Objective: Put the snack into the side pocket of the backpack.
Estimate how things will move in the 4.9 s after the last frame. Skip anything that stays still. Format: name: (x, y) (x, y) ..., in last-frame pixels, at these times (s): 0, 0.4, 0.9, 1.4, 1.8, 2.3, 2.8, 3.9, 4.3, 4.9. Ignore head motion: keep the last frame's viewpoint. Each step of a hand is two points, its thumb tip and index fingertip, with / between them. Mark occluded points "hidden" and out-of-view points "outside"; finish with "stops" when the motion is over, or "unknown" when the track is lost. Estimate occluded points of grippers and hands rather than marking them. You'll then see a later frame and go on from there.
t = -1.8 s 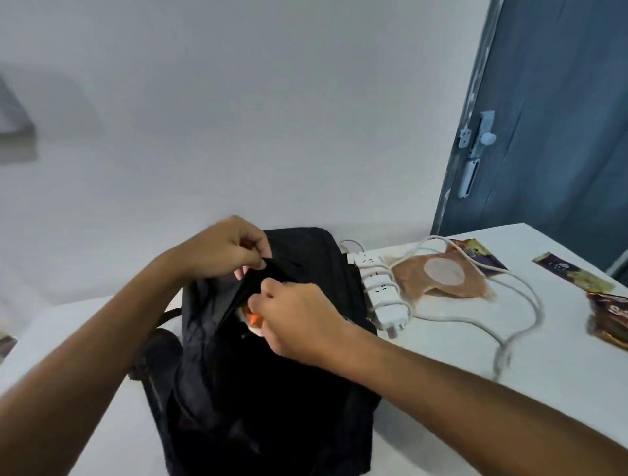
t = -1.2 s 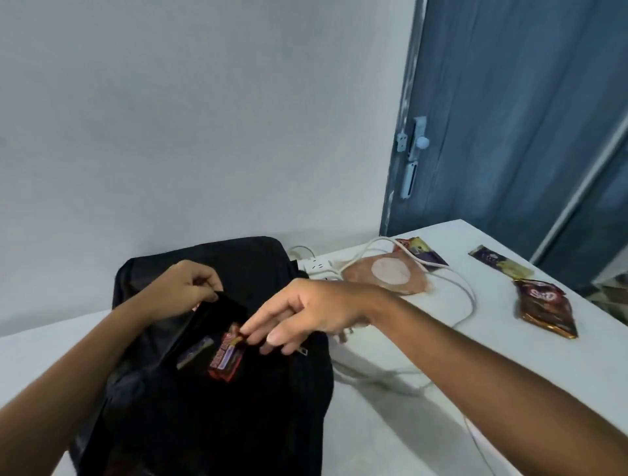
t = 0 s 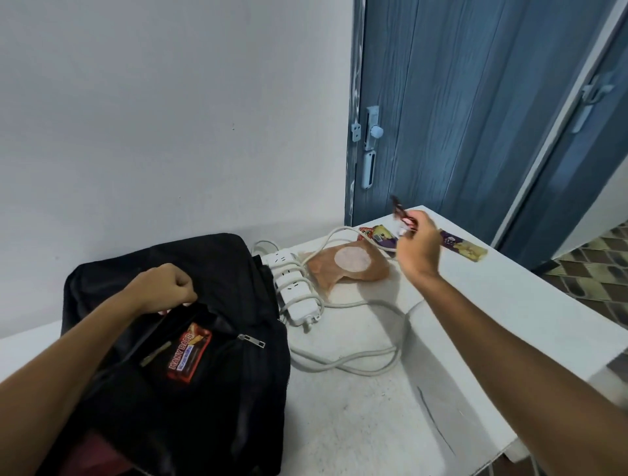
black backpack: (177, 358) (179, 381) (160, 395) (166, 375) (181, 357) (185, 362) (184, 367) (151, 387) (180, 362) (188, 359)
dark red and gold snack packet: (403, 216) (182, 323) (169, 338) (158, 352) (177, 349) stops
purple and yellow sachet: (384, 238) (384, 238) (384, 238) (384, 238) (374, 233) (376, 235) (358, 212) hidden hidden hidden
left hand: (188, 298)/(182, 308) (169, 299)/(182, 303) (131, 282)/(148, 283) (163, 296)/(173, 298) (184, 291)/(180, 299) (186, 291)/(179, 298) (186, 292)/(180, 299) (132, 275)/(139, 272) (185, 298)/(189, 299) (191, 298)/(196, 300)
right hand: (405, 228)/(402, 215) (206, 318)/(168, 310) (150, 360)/(152, 348) (175, 380)/(157, 379) (374, 227)/(370, 227) (378, 242)/(384, 236) (363, 216)/(362, 210) (138, 345)/(144, 340) (251, 252)/(231, 258) (356, 239)/(351, 242)

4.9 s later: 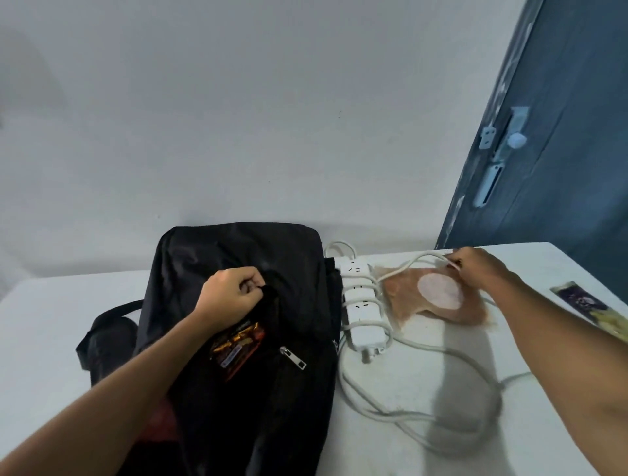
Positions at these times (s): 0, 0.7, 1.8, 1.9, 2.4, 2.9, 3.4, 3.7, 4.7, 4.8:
black backpack: (240, 353) (240, 355) (204, 374) (216, 368) (230, 336) (231, 351) (231, 356) (233, 359) (189, 394) (188, 395)
small red candy packet: (454, 254) (440, 233) (240, 331) (216, 342) hidden hidden hidden (209, 363) stops
purple and yellow sachet: (594, 308) (594, 308) (594, 308) (594, 308) (592, 307) (590, 307) (570, 263) (410, 230) hidden hidden
left hand: (257, 291)/(261, 295) (260, 292)/(264, 294) (226, 280)/(233, 285) (238, 285)/(245, 290) (265, 296)/(258, 298) (267, 298)/(260, 298) (267, 301)/(263, 301) (262, 303)/(264, 301) (181, 303)/(164, 299) (184, 306)/(165, 301)
right hand: (449, 267)/(441, 268) (446, 243)/(450, 235) (200, 355)/(203, 348) (215, 357)/(194, 360) (510, 265)/(494, 262) (581, 312)/(592, 314) (577, 285)/(576, 277) (409, 245)/(406, 233) (195, 334)/(195, 329) (195, 363)/(189, 346)

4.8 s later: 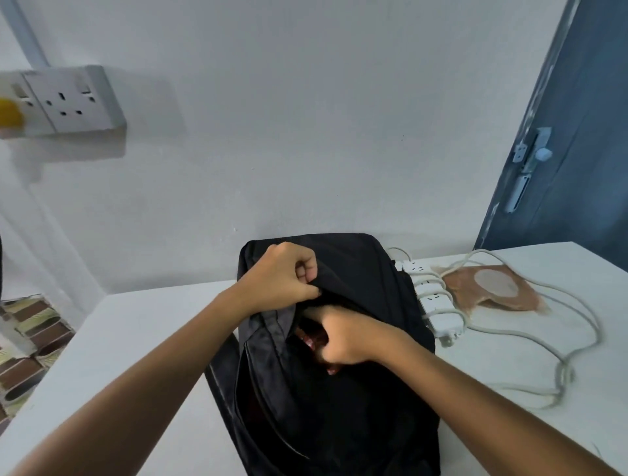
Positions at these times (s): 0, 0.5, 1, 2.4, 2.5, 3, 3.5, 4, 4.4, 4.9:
purple and yellow sachet: hidden hidden (334, 317) (363, 354) stops
clear pouch with orange contents: (492, 289) (492, 289) (492, 289) (489, 287) (490, 289) (512, 298) (435, 296) (359, 375) (342, 384) (323, 330)
left hand: (313, 293)/(307, 286) (335, 308)/(316, 304) (342, 292)/(329, 290) (330, 331)/(325, 331) (329, 331)/(325, 331) (329, 333)/(326, 332) (326, 349)/(326, 322) (318, 324)/(332, 286) (280, 290)/(327, 290) (289, 294)/(317, 296)
right hand: (316, 346)/(305, 332) (336, 333)/(322, 306) (308, 350)/(306, 348) (473, 297)/(479, 271) (475, 298)/(480, 269) (496, 293)/(506, 290) (431, 280)/(413, 282) (353, 365)/(356, 356) (350, 349)/(342, 347) (339, 313)/(341, 289)

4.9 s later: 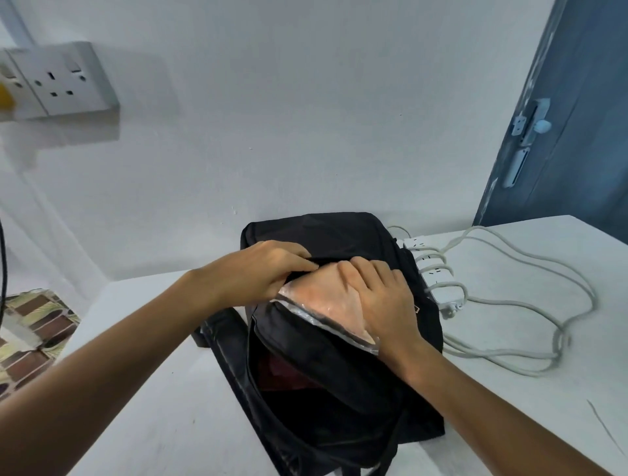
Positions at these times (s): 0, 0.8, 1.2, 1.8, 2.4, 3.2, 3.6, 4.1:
black backpack: (329, 334) (324, 337) (329, 329) (336, 320) (346, 329) (269, 364) (191, 414) (175, 427)
clear pouch with orange contents: (329, 302) (333, 309) hidden hidden (371, 298) (371, 298) (371, 298) hidden
left hand: (294, 268)/(321, 270) (298, 302)/(309, 285) (294, 283)/(321, 269) (291, 287)/(333, 272) (287, 280)/(255, 270) (179, 329)/(175, 318) (95, 384)/(69, 379) (203, 401)/(198, 328)
right hand: (344, 286)/(345, 262) (318, 333)/(310, 305) (316, 275)/(306, 274) (333, 284)/(327, 256) (392, 261)/(401, 271) (317, 270)/(316, 278) (254, 293)/(253, 289) (245, 349)/(219, 299)

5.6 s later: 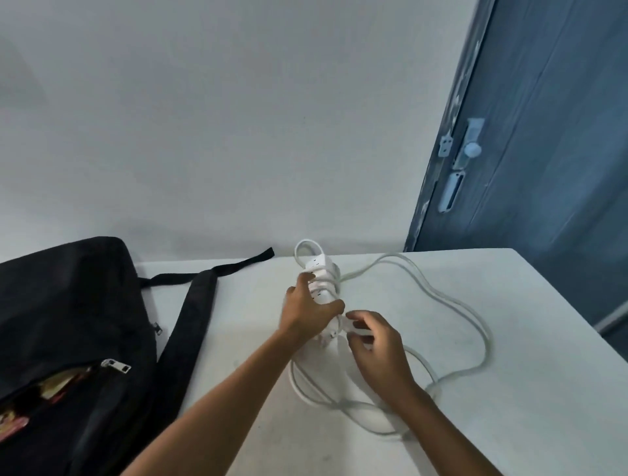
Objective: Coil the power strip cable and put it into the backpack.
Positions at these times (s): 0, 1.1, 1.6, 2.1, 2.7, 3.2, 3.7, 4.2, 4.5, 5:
white power strip with cable: (323, 290) (344, 274) (371, 267) (390, 254) (381, 258) (376, 257) (380, 245) (358, 229) (351, 230) (330, 231)
left hand: (341, 304)/(322, 280) (302, 239)/(313, 268) (310, 241)/(307, 254) (320, 255)/(320, 236) (320, 257)/(322, 240) (333, 270)/(334, 237) (344, 240)/(315, 241) (329, 232)/(318, 216) (320, 228)/(314, 223) (283, 215)/(277, 214)
right hand: (352, 335)/(345, 316) (327, 274)/(315, 262) (330, 288)/(329, 262) (348, 248)/(361, 235) (341, 251)/(354, 243) (339, 252)/(340, 244) (342, 240)/(353, 237) (332, 259)/(331, 237) (324, 267)/(324, 239) (314, 273)/(304, 259)

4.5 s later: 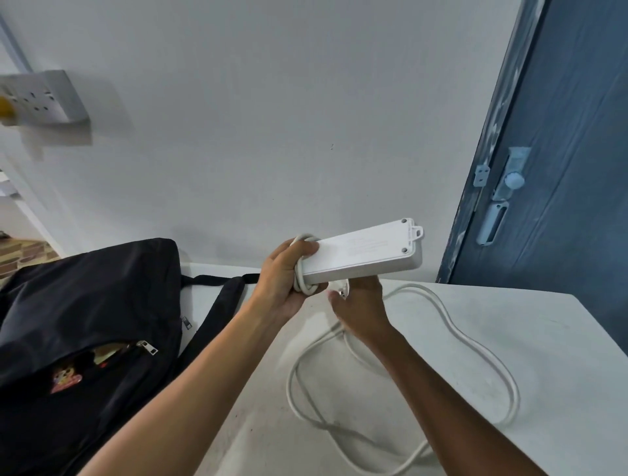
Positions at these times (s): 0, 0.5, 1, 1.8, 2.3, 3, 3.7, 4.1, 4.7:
white power strip with cable: (353, 255) (332, 255) (347, 270) (351, 264) (356, 257) (365, 245) (329, 245) (324, 247) (326, 270)
left hand: (321, 251)/(318, 245) (292, 235)/(287, 234) (325, 242)/(305, 225) (299, 245)/(309, 236) (309, 233)/(315, 229) (340, 280)/(342, 226) (316, 278)/(307, 236) (308, 278)/(294, 242) (311, 305)/(303, 265)
right hand: (329, 288)/(337, 261) (314, 293)/(310, 278) (304, 295)/(301, 291) (333, 273)/(321, 283) (336, 269)/(339, 281) (345, 261)/(353, 290) (313, 286)/(312, 265) (341, 284)/(336, 284) (320, 291)/(326, 292)

